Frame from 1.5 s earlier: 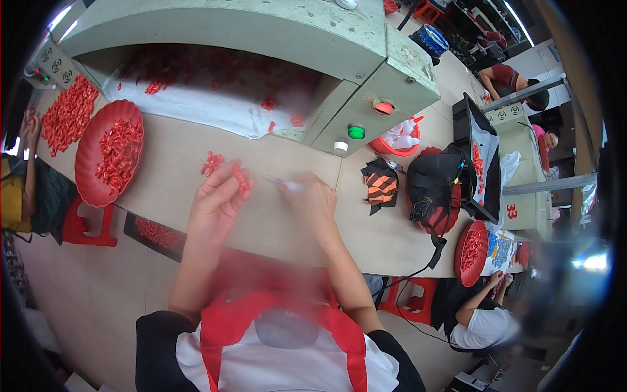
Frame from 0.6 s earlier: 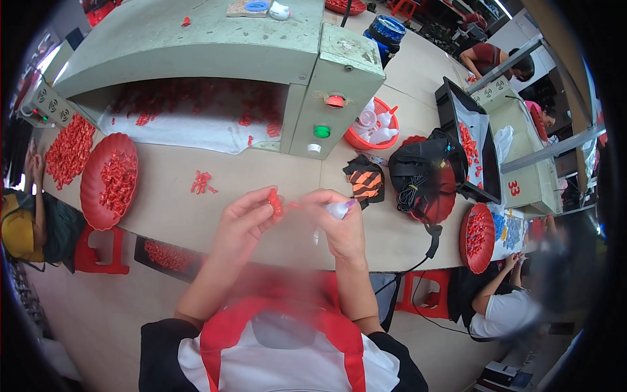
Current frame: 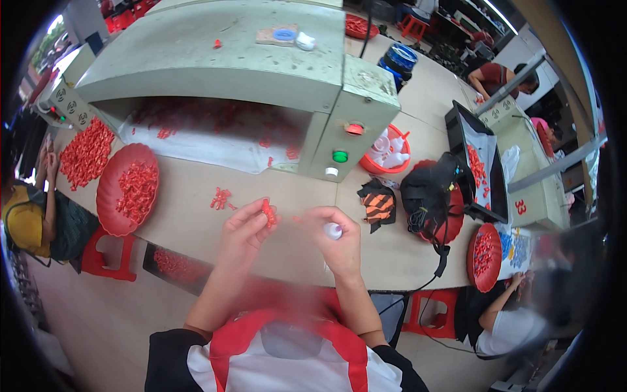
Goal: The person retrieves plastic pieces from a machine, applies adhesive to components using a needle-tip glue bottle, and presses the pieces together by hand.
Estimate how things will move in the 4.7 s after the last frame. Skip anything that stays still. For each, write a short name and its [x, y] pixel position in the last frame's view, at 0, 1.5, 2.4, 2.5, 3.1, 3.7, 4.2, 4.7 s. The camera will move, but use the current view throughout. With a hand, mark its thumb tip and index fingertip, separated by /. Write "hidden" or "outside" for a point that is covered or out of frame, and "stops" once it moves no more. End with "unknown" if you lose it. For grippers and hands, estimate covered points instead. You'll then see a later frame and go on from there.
white needle-tip glue bottle: [333, 230] [329, 244] [338, 240] [340, 240] [338, 241] [340, 241] [340, 237] [342, 242]
red plastic toy figure: [269, 214] [292, 225] [291, 233] [291, 234] [289, 242] stops
left hand: [260, 216]/[265, 200] [287, 230]/[291, 215] [284, 235]/[293, 222] [284, 236]/[294, 222] [280, 243]/[295, 231] stops
right hand: [308, 224]/[306, 217] [309, 235]/[312, 227] [314, 235]/[313, 228] [314, 235]/[313, 229] [312, 238]/[308, 232] [312, 237]/[310, 232] stops

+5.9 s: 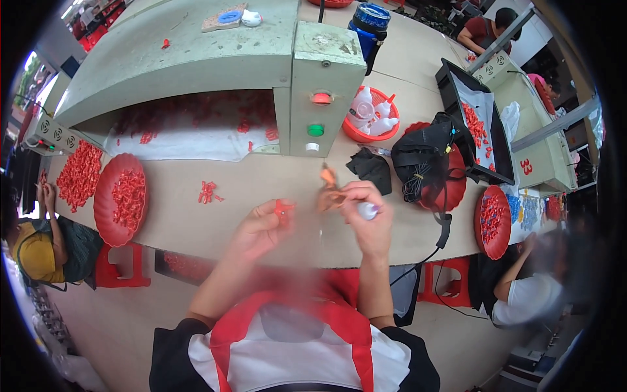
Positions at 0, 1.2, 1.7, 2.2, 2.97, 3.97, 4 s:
white needle-tip glue bottle: [366, 210] [337, 211] [311, 256] stops
red plastic toy figure: [283, 212] [266, 195] [259, 205] stops
orange and black striped cloth: [329, 191] [334, 167] stops
left hand: [272, 218]/[284, 203] [266, 209]/[266, 188] [264, 218]/[256, 194] [264, 221]/[256, 197] [266, 224]/[261, 200] stops
right hand: [341, 202]/[344, 196] [336, 220]/[342, 196] [299, 254]/[301, 234] [303, 256]/[302, 236] [302, 258]/[301, 237] [299, 252]/[301, 234] [300, 253]/[301, 234]

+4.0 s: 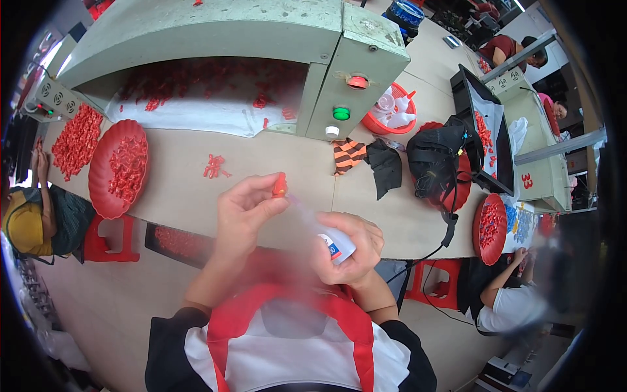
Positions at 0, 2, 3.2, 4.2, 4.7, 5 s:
white needle-tip glue bottle: [335, 243] hidden [291, 191] [312, 204] stops
red plastic toy figure: [280, 185] [284, 183] [235, 187] [262, 191] stops
tiny red plastic part: hidden hidden [251, 194] [272, 192] stops
left hand: [281, 201]/[279, 177] [285, 199]/[283, 175] [238, 201]/[230, 178] [265, 202]/[264, 180] stops

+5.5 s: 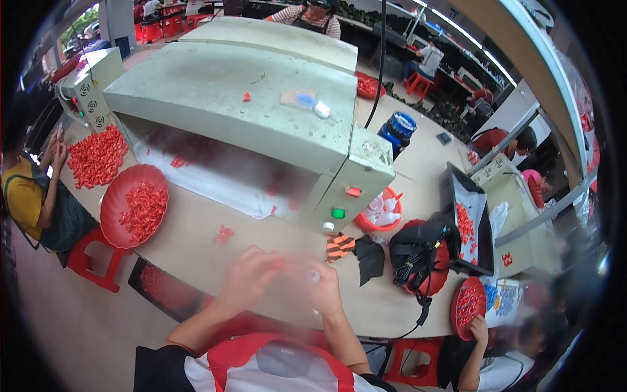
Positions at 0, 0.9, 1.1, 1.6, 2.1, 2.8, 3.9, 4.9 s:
white needle-tip glue bottle: [313, 276] [317, 274] [318, 273] [318, 276] [319, 274] [318, 275] [323, 273] [328, 257]
red plastic toy figure: [277, 264] [280, 264] [280, 264] [281, 265] [282, 264] [278, 260] [291, 260] [298, 248]
left hand: [272, 273]/[276, 258] [278, 271]/[281, 256] [278, 271]/[280, 256] [278, 272]/[281, 258] [279, 271]/[283, 257] [279, 270]/[282, 253] [288, 265]/[291, 252] [298, 256]/[301, 246]
right hand: [288, 274]/[290, 271] [292, 274]/[294, 269] [292, 274]/[294, 269] [293, 276]/[294, 270] [294, 274]/[295, 268] [292, 273]/[296, 268] [301, 270]/[304, 267] [308, 259]/[311, 257]

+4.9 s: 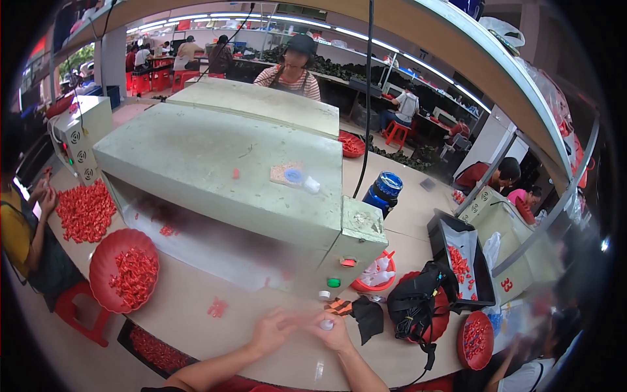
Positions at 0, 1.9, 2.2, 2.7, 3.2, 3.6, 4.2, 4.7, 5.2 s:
white needle-tip glue bottle: [326, 323] [326, 321] [328, 329] [324, 333] [325, 334] [333, 329] [341, 314] [332, 341] [372, 319]
red plastic toy figure: [295, 318] [294, 311] [299, 322] [292, 320] [291, 322] [289, 320] [293, 322] [218, 292] [156, 254]
orange and black striped cloth: [339, 307] [339, 307] [339, 307] [339, 307] [339, 307] [339, 307] [327, 312] [311, 342] [347, 312]
left hand: [296, 325]/[298, 316] [294, 320]/[296, 307] [298, 334]/[302, 314] [278, 315]/[296, 315] [274, 317]/[295, 316] [273, 315]/[295, 314] [278, 317]/[297, 316] [310, 346]/[319, 339] [158, 264]/[149, 251]
right hand: [306, 328]/[309, 325] [304, 322]/[309, 319] [305, 335]/[312, 329] [303, 333]/[307, 322] [301, 333]/[309, 322] [311, 326]/[319, 318] [336, 316]/[339, 310] [318, 346]/[318, 339] [348, 318]/[350, 313]

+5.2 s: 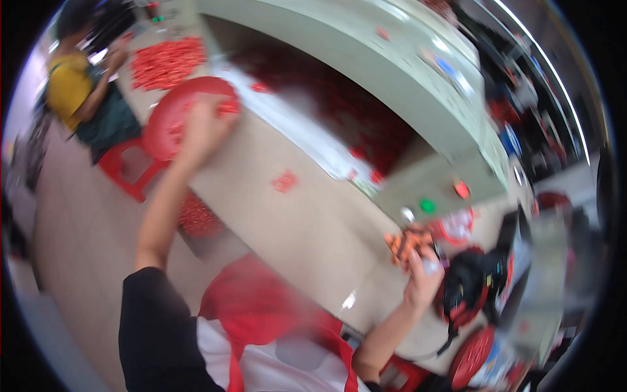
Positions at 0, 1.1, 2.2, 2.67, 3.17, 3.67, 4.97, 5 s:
white needle-tip glue bottle: [431, 266] [373, 281] [405, 297] [375, 275] [380, 267] [360, 251] [365, 271] [364, 270]
orange and black striped cloth: [409, 245] [372, 240] [419, 255] stops
small bunch of red plastic pieces: [285, 181] [285, 181] [285, 181] [262, 122] [247, 83] hidden hidden hidden
left hand: [226, 118]/[220, 102] [368, 241]/[377, 250] [353, 244]/[363, 232] [286, 175]/[280, 169] [251, 70]/[246, 67] [281, 49]/[279, 36] [328, 155]/[331, 143] [333, 154]/[338, 142]
right hand: [409, 252]/[413, 248] [367, 276]/[367, 268] [393, 288]/[398, 275] [359, 269]/[364, 258] [365, 261]/[368, 254] [346, 246]/[348, 239] [352, 264]/[354, 257] [352, 265]/[354, 257]

